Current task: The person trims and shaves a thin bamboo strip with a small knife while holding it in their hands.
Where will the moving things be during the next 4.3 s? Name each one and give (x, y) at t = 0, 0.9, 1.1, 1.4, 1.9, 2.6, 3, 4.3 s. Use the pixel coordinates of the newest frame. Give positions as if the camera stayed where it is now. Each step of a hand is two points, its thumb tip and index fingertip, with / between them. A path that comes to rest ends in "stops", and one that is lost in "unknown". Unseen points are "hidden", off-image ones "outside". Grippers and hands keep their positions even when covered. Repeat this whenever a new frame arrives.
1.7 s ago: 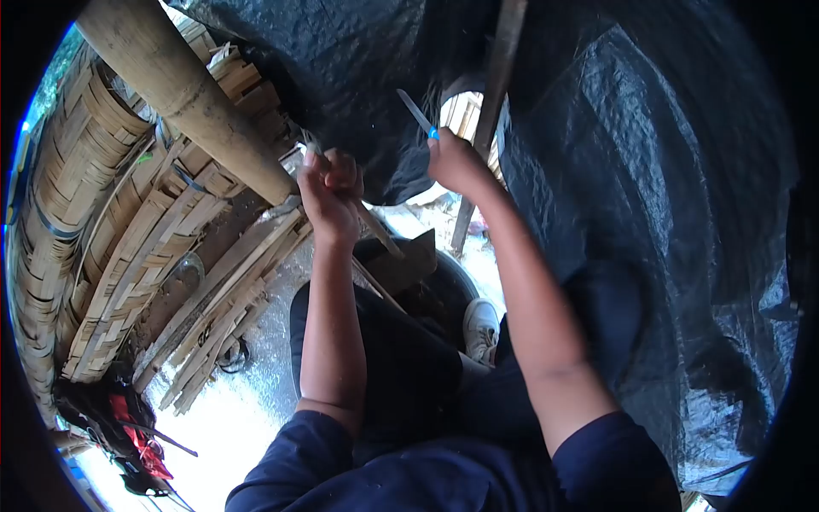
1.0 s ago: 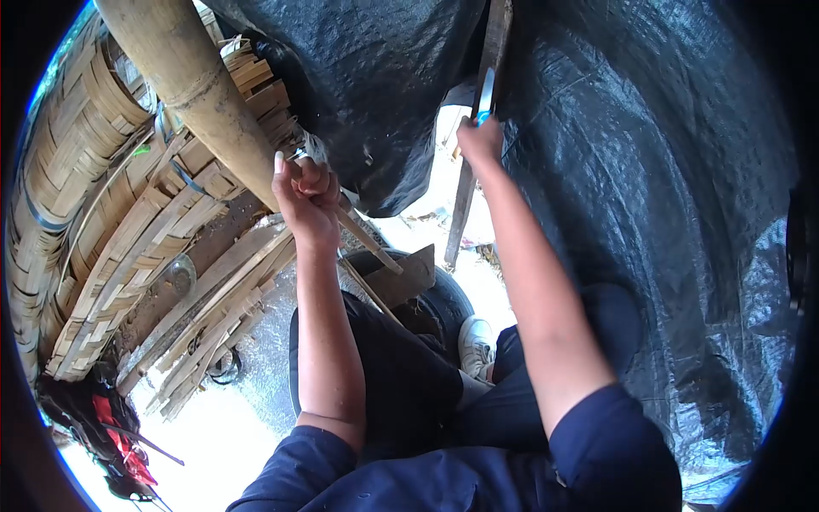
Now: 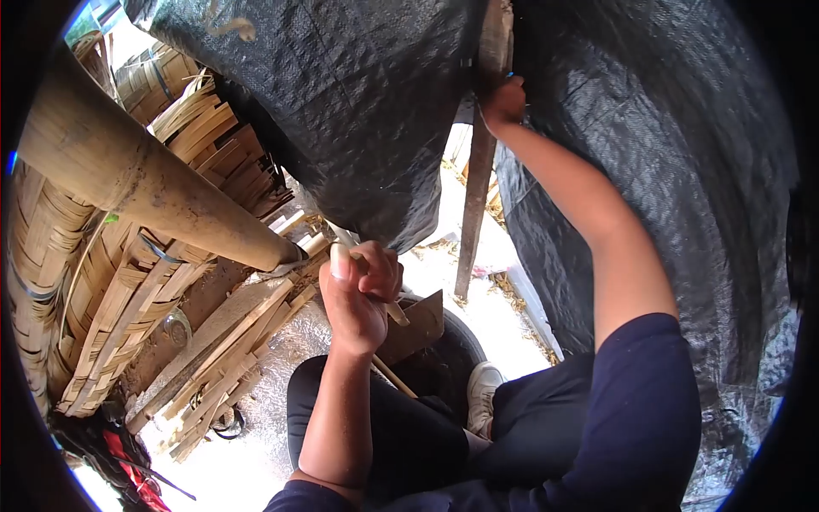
small knife with blue handle: (511, 70) (655, 169) (648, 161) (638, 182) (645, 131) (468, 333) (399, 352) (371, 356)
thin bamboo strip: (374, 285) (401, 313) (405, 314) (399, 312) (399, 357) (385, 404) (393, 409) (357, 387)
long wooden plank: (484, 143) (593, 202) (589, 200) (588, 201) (579, 223) stops
left hand: (325, 249)/(367, 294) (321, 269)/(362, 305) (317, 268)/(358, 302) (311, 266)/(354, 298) (335, 297)/(367, 327) (292, 369)/(338, 382) (322, 391)/(364, 394) (252, 362)/(303, 375)
right hand: (488, 84)/(511, 85) (620, 158)/(642, 175) (615, 152)/(640, 168) (609, 175)/(630, 186) (605, 141)/(627, 149) (470, 347)/(466, 348) (406, 378)/(412, 372) (381, 380)/(387, 372)

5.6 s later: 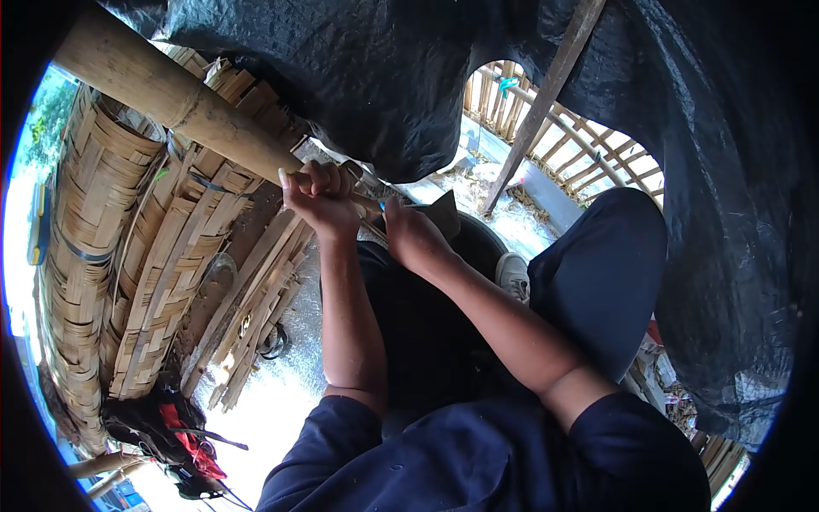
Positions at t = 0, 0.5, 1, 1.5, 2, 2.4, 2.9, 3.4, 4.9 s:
small knife with blue handle: (379, 204) (376, 203) (386, 209) (394, 206) (400, 212) (398, 197) (422, 221) (422, 219) (418, 212)
thin bamboo strip: (351, 196) (340, 197) (329, 196) (334, 195) (338, 196) (336, 194) (342, 196) (341, 192) (348, 186)
left hand: (277, 172)/(316, 194) (264, 179)/(303, 193) (256, 182)/(293, 193) (259, 179)/(298, 191) (263, 179)/(300, 194) (261, 175)/(300, 189) (264, 177)/(303, 191) (265, 170)/(306, 187) (275, 168)/(318, 188)
right hand: (396, 223)/(398, 214) (392, 218)/(395, 211) (397, 221)/(402, 213) (405, 217)/(406, 212) (409, 224)/(409, 218) (405, 212)/(410, 208) (430, 233)/(432, 228) (431, 232)/(435, 228) (432, 231)/(432, 222)

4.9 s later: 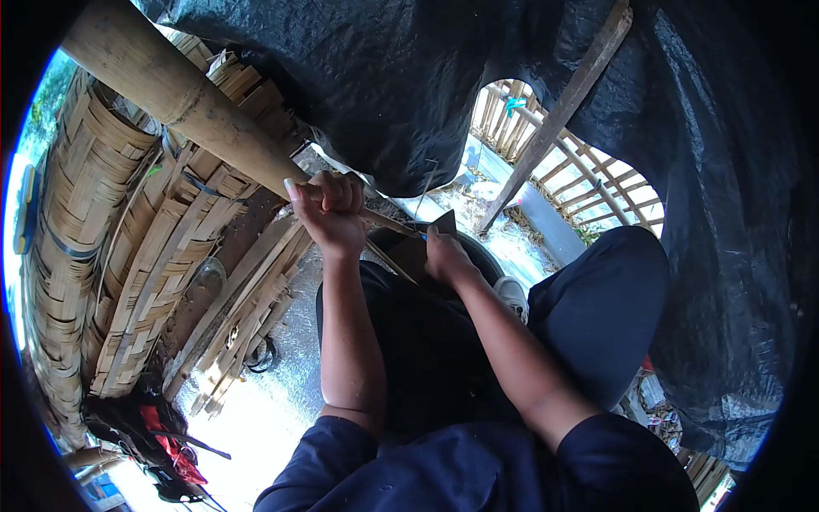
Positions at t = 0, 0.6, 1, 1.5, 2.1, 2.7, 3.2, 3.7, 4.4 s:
small knife with blue handle: (421, 234) (418, 233) (419, 231) (419, 230) (418, 229) (423, 231) (426, 233) (427, 233) (444, 229)
thin bamboo strip: (361, 211) (348, 208) (348, 208) (346, 204) (346, 203) (356, 199) (358, 197) (358, 193) (344, 196)
left hand: (282, 185)/(327, 210) (274, 196)/(321, 206) (269, 195)/(320, 203) (269, 189)/(315, 201) (268, 187)/(312, 202) (281, 181)/(326, 196) (282, 180)/(328, 197) (282, 177)/(328, 196) (267, 179)/(313, 192)
right hand: (435, 254)/(434, 244) (430, 248)/(433, 246) (428, 244)/(430, 243) (427, 245)/(429, 240) (426, 241)/(429, 237) (431, 241)/(433, 238) (433, 243)/(435, 240) (434, 240)/(435, 240) (441, 238)/(446, 237)

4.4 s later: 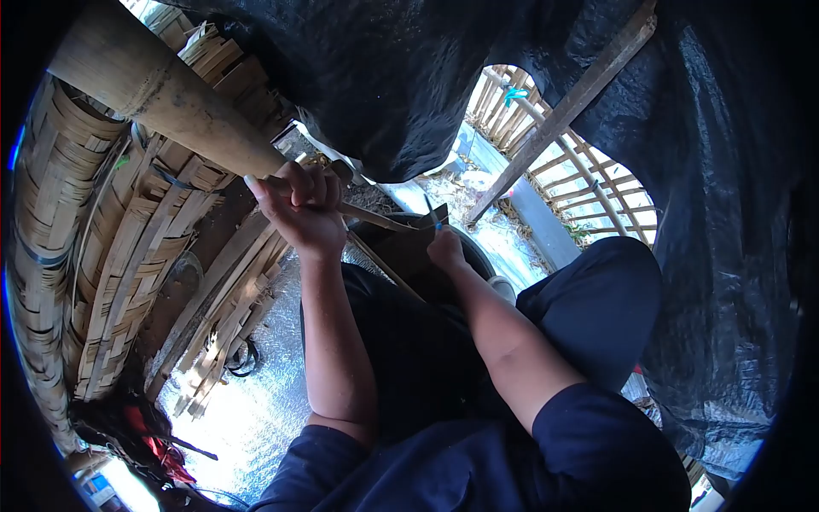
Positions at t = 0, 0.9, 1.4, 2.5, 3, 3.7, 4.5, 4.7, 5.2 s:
small knife with blue handle: (436, 224) (374, 100) (273, 109) (307, 109) (326, 99) (351, 102) (492, 118) (502, 130) (392, 214)
thin bamboo strip: (339, 206) (373, 219) hidden (360, 217) (382, 211) (394, 219) (434, 236) (406, 225) (360, 218)
left hand: (243, 185)/(301, 199) (392, 174)/(357, 196) (311, 151)/(316, 144) (344, 155)/(333, 191) (362, 148)/(346, 187) (384, 160)/(364, 197) (452, 190)/(418, 219) (413, 184)/(408, 172) (255, 209)/(323, 215)
right hand: (432, 234)/(437, 233) (391, 112)/(363, 106) unknown

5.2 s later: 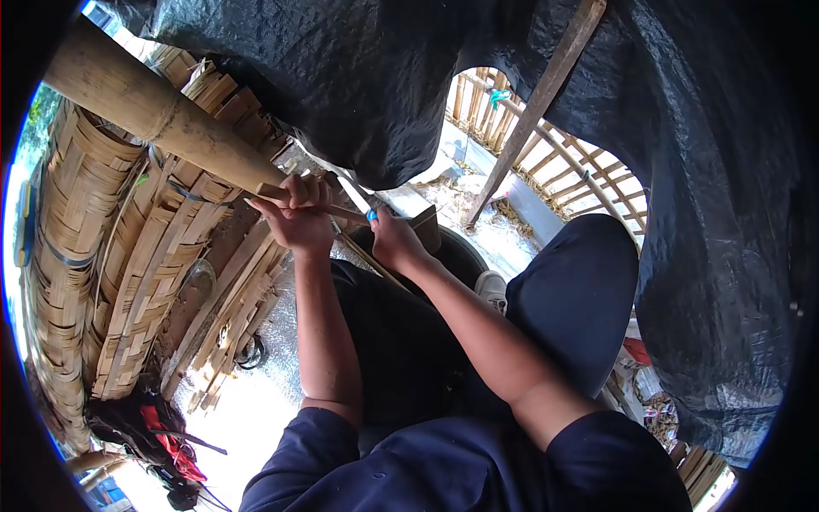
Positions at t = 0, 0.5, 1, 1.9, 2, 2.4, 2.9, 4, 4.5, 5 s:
small knife with blue handle: (369, 211) (361, 220) (356, 223) (368, 221) (371, 224) (371, 227) (390, 224) (389, 226) (388, 228) (368, 219)
thin bamboo strip: (324, 207) (313, 214) (301, 215) (304, 209) (303, 211) (298, 214) (313, 209) (301, 207) stops
left hand: (244, 204)/(296, 207) (230, 207)/(276, 214) (223, 212)/(267, 217) (229, 207)/(275, 209) (223, 210)/(268, 213) (219, 212)/(264, 215) (238, 199)/(286, 205) (231, 200)/(276, 206) stops
right hand: (375, 219)/(379, 221) (372, 235)/(374, 224) (372, 235)/(373, 227) (374, 233)/(380, 231) (378, 234)/(383, 232) (379, 237)/(384, 236) (402, 242)/(402, 234) (394, 237)/(399, 236) (395, 237)/(399, 236) (377, 234)/(381, 229)

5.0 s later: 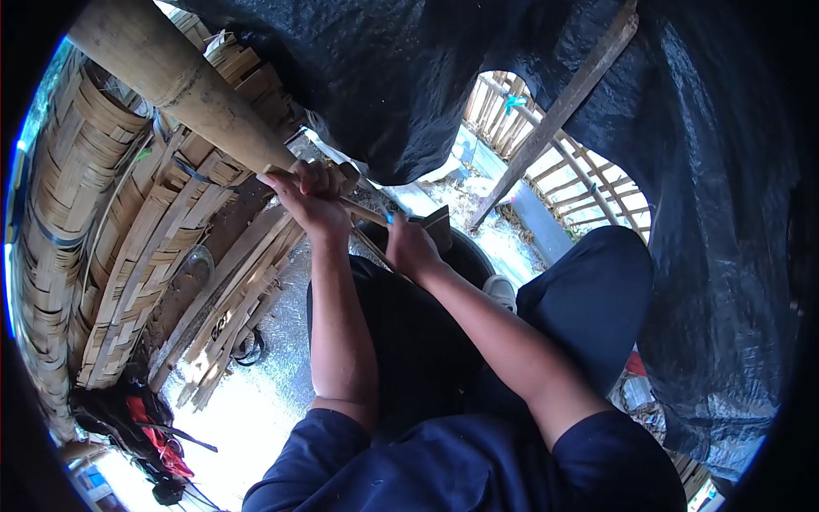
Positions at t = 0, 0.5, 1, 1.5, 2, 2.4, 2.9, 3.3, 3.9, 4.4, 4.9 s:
small knife with blue handle: (389, 215) (384, 212) (419, 235) (422, 236) (405, 227) (428, 242) (431, 241) (431, 242) (430, 244) (434, 248) (438, 252)
thin bamboo strip: (337, 200) (342, 201) (343, 204) (349, 205) (340, 205) (340, 205) (366, 188) (369, 196) (372, 186) (372, 192) (370, 185)
left hand: (259, 180)/(310, 189) (262, 183)/(311, 191) (267, 184)/(314, 194) (274, 181)/(317, 192) (267, 181)/(310, 192) (268, 180)/(310, 193) (321, 158)/(357, 182) (317, 173)/(352, 190) (322, 163)/(360, 185) stops
right hand: (397, 231)/(401, 227) (397, 231)/(400, 227) (416, 251)/(422, 245) (424, 247)/(428, 243) (416, 244)/(421, 240) (434, 257)/(436, 251) (435, 257)/(437, 250) (428, 265)/(430, 267) (432, 262)/(435, 253) (435, 271)/(438, 260) (440, 269)/(443, 259)

